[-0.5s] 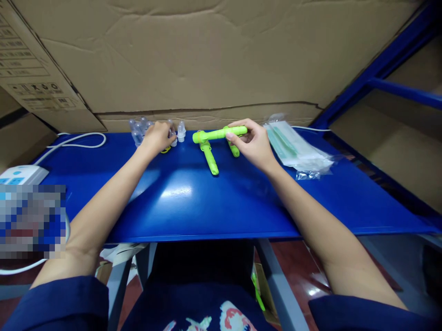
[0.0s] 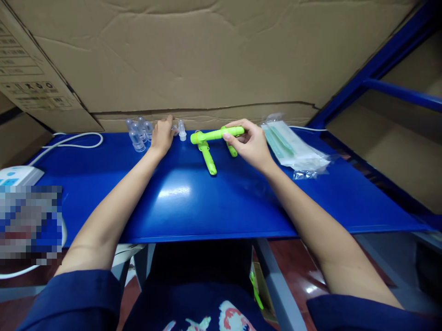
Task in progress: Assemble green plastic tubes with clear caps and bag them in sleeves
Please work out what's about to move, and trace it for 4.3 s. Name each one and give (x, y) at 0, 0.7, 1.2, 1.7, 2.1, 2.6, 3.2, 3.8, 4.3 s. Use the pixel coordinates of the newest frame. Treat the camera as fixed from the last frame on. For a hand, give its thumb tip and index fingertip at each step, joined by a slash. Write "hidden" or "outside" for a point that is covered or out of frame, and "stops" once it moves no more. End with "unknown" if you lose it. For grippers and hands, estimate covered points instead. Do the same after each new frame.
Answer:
green plastic tube: (217, 135) (216, 136) (214, 139) (212, 141) (205, 147) (205, 150) (203, 155) (203, 154) (200, 151)
yellow ring: (163, 149) (163, 149) (164, 149) (165, 149) hidden hidden hidden (181, 145) (175, 142)
left hand: (174, 130)/(174, 121) (173, 126)/(174, 118) (168, 144)/(165, 141) (174, 150)/(173, 140) (193, 159)/(192, 153) (191, 161)/(191, 162) (183, 159)/(188, 152) (182, 151)/(181, 152) (179, 146)/(179, 144)
right hand: (220, 134)/(224, 130) (219, 136)/(222, 131) (217, 139)/(221, 134) (215, 143)/(219, 136) (214, 146)/(214, 141) (214, 146)/(215, 145) (198, 164)/(211, 157) (197, 168)/(209, 162) (197, 162)/(205, 157)

